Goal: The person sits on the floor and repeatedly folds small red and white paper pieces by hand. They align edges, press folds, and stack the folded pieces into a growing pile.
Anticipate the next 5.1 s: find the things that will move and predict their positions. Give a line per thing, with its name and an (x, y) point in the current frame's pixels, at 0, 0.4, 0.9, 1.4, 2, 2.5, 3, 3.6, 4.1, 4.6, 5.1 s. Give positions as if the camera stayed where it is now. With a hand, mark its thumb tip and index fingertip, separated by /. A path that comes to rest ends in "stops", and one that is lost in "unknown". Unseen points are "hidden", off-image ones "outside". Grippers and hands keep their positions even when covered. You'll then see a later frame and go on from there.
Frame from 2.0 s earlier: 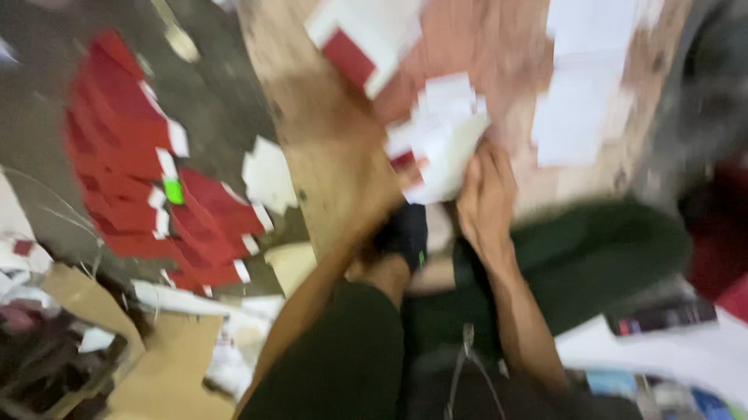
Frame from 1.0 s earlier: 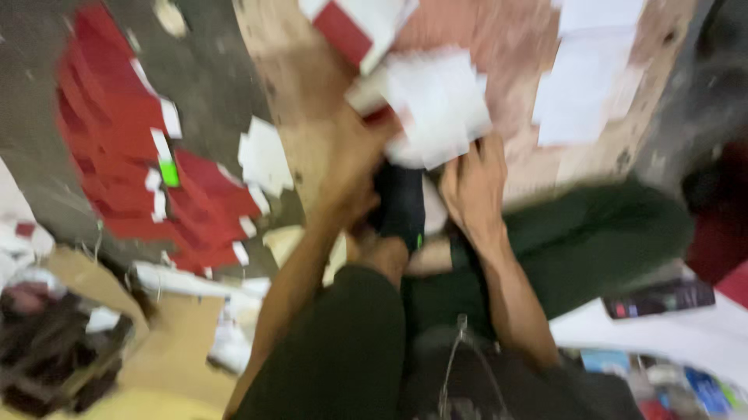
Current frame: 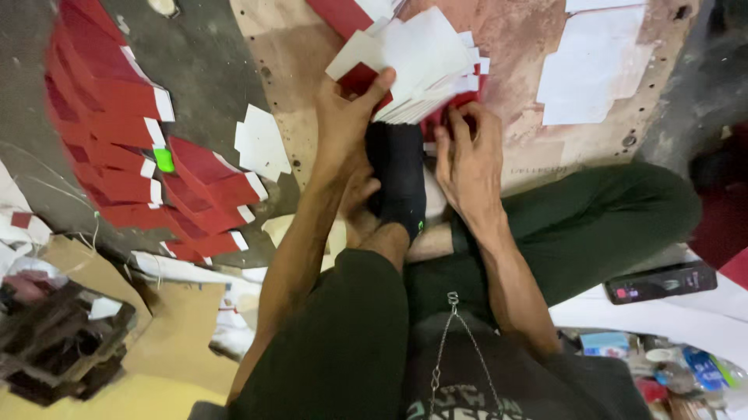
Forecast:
bunch of white and red paper blanks: (401, 65) (428, 94) (408, 65) (411, 87) (438, 113) (405, 72) (440, 112) (454, 115) (463, 119) (476, 116) hidden
left hand: (408, 104)/(394, 86) (412, 89)/(395, 55) (415, 88)/(400, 70) (393, 97)/(378, 93) (411, 103)/(401, 92) (414, 95)/(407, 80) (422, 104)/(400, 77) (447, 103)/(434, 37) (447, 119)/(441, 69) (448, 114)/(474, 79) (435, 106)/(445, 77)
right hand: (450, 145)/(458, 131) (452, 129)/(463, 103) (452, 143)/(465, 120) (455, 125)/(472, 108) (454, 130)/(461, 108) (457, 131)/(469, 107) (468, 128)/(472, 111) (461, 126)/(476, 119) (489, 131)/(499, 122) (474, 138)/(503, 107) (474, 121)/(469, 82)

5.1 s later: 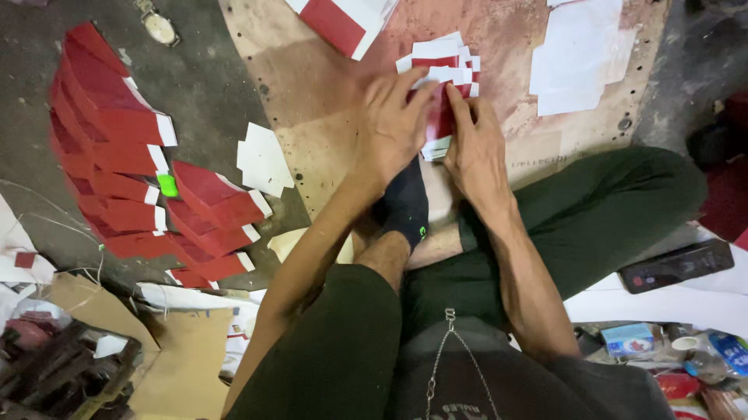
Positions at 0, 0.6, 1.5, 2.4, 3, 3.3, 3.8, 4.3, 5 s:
bunch of white and red paper blanks: (342, 16) (342, 16) (401, 63) (411, 109) (427, 124) (423, 116) (420, 114) (410, 109) (401, 100)
left hand: (427, 110)/(434, 81) (400, 95)/(383, 50) (379, 93)/(382, 84) (384, 141)/(387, 119) (396, 123)/(387, 109) (392, 106)/(384, 87) (388, 104)/(379, 97) (386, 120)/(387, 135) (389, 129)/(382, 114)
right hand: (465, 121)/(457, 83) (421, 15)/outside (423, 80)/(437, 62) (416, 141)/(448, 102) (456, 127)/(455, 109) (449, 126)/(451, 105) (447, 132)/(451, 111) (446, 134)/(457, 110) (435, 137)/(448, 115)

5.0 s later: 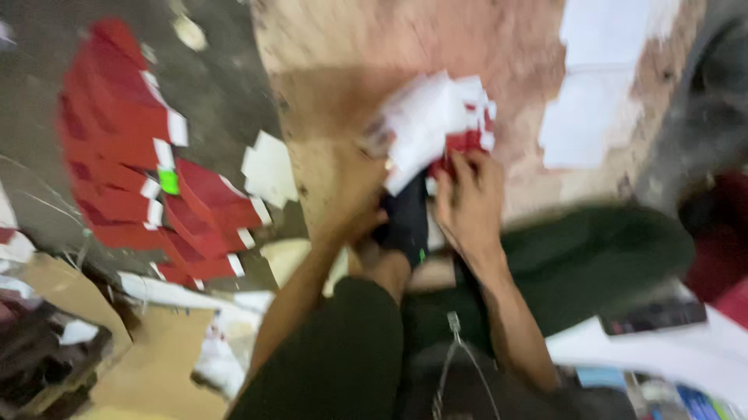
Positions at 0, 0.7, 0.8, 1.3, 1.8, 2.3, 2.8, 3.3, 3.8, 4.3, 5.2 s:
bunch of white and red paper blanks: (417, 128) (422, 139) (417, 128) (421, 135) (421, 127) (423, 121) (427, 133) (420, 118) (412, 120) (428, 135) (420, 146)
left hand: (404, 156)/(398, 140) (403, 143)/(401, 129) (407, 154)/(404, 139) (409, 154)/(405, 128) (405, 144)/(401, 124) (410, 138)/(404, 120) (411, 144)/(404, 129) (412, 137)/(401, 107) (408, 176)/(401, 132) (419, 157)/(410, 137) (398, 161)/(394, 144)
right hand: (450, 169)/(465, 150) (441, 166)/(460, 137) (448, 169)/(460, 145) (449, 166)/(459, 146) (448, 165)/(457, 149) (452, 158)/(459, 138) (448, 165)/(461, 142) (447, 165)/(456, 143) (442, 168)/(453, 150) (447, 160)/(455, 158) (456, 184)/(452, 161)

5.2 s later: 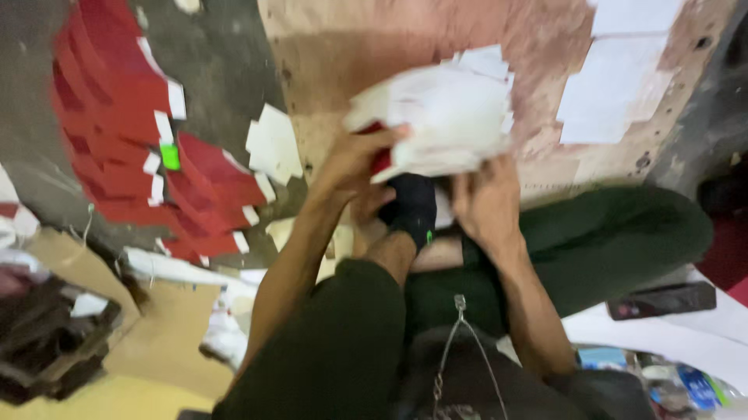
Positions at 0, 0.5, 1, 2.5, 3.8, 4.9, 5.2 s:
bunch of white and red paper blanks: (428, 121) (414, 84) (407, 81) (443, 127) (425, 116) (408, 78) (396, 72)
left hand: (405, 136)/(401, 119) (407, 117)/(400, 102) (409, 111)/(400, 87) (420, 124)/(404, 97) (425, 117)/(405, 109) (420, 107)/(412, 98) (424, 97)/(408, 100)
right hand: (465, 161)/(463, 138) (460, 159)/(467, 140) (459, 147)/(468, 127) (455, 145)/(472, 117) (458, 149)/(466, 128) (474, 134)/(478, 123) (474, 133)/(478, 124)

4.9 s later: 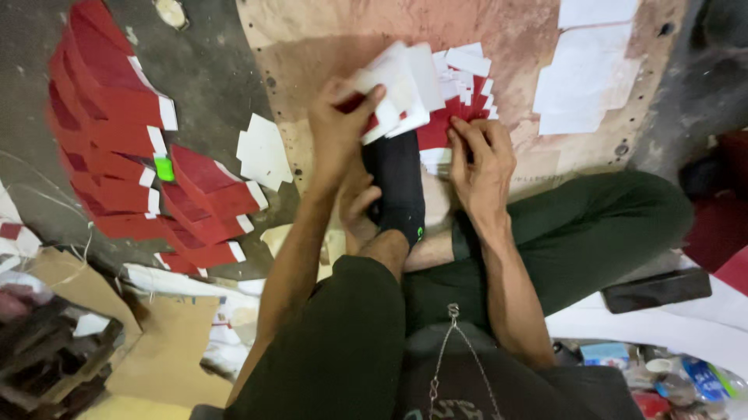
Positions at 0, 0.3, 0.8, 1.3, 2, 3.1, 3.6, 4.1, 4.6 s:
bunch of white and red paper blanks: (392, 91) (379, 86) (438, 133) hidden hidden hidden hidden hidden hidden
stack of folded red and white papers: (453, 107) (453, 107) (453, 107) (453, 107) (445, 122) (465, 97) (458, 125) stops
left hand: (405, 117)/(397, 109) (408, 107)/(394, 111) (428, 133)/(416, 110) (443, 149)/(446, 103) (438, 165)/(434, 79) (396, 90)/(391, 64) (441, 123)/(447, 110) (442, 137)/(446, 120) (438, 142)/(444, 128)
right hand: (456, 138)/(459, 127) (456, 137)/(460, 128) (467, 145)/(466, 131) (458, 133)/(460, 99) (466, 137)/(505, 111) (463, 132)/(505, 64) (466, 123)/(476, 89) (681, 105)/(722, 103) (735, 110)/outside

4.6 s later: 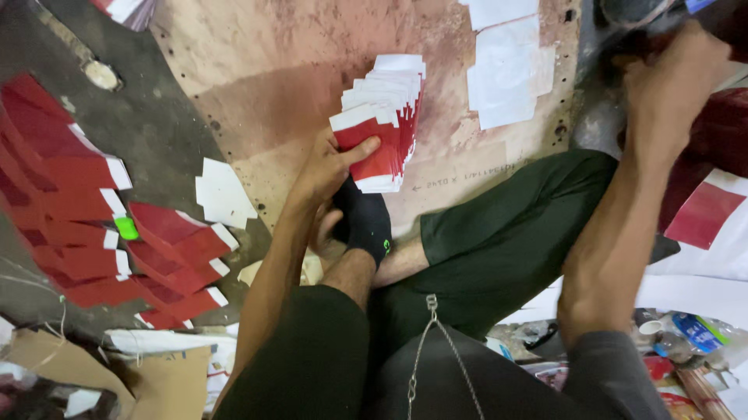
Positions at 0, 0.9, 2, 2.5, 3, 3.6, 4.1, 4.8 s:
stack of folded red and white papers: (380, 123) (379, 109) (385, 105) (382, 104) (399, 105) (354, 101) (348, 70) (351, 87)
left hand: (374, 142)/(379, 127) (369, 131)/(375, 115) (403, 143)/(355, 59) (386, 144)/(365, 60) (382, 119)/(376, 115) (349, 137)/(332, 84) (375, 127)/(308, 59) (345, 97)/(335, 71)
right hand: (641, 59)/(663, 53) (416, 110)/(430, 85) (462, 124)/(423, 46) (374, 185)/(388, 89) (420, 98)/(428, 62) (342, 171)/(370, 96) (448, 83)/(414, 32) (356, 127)/(399, 46)

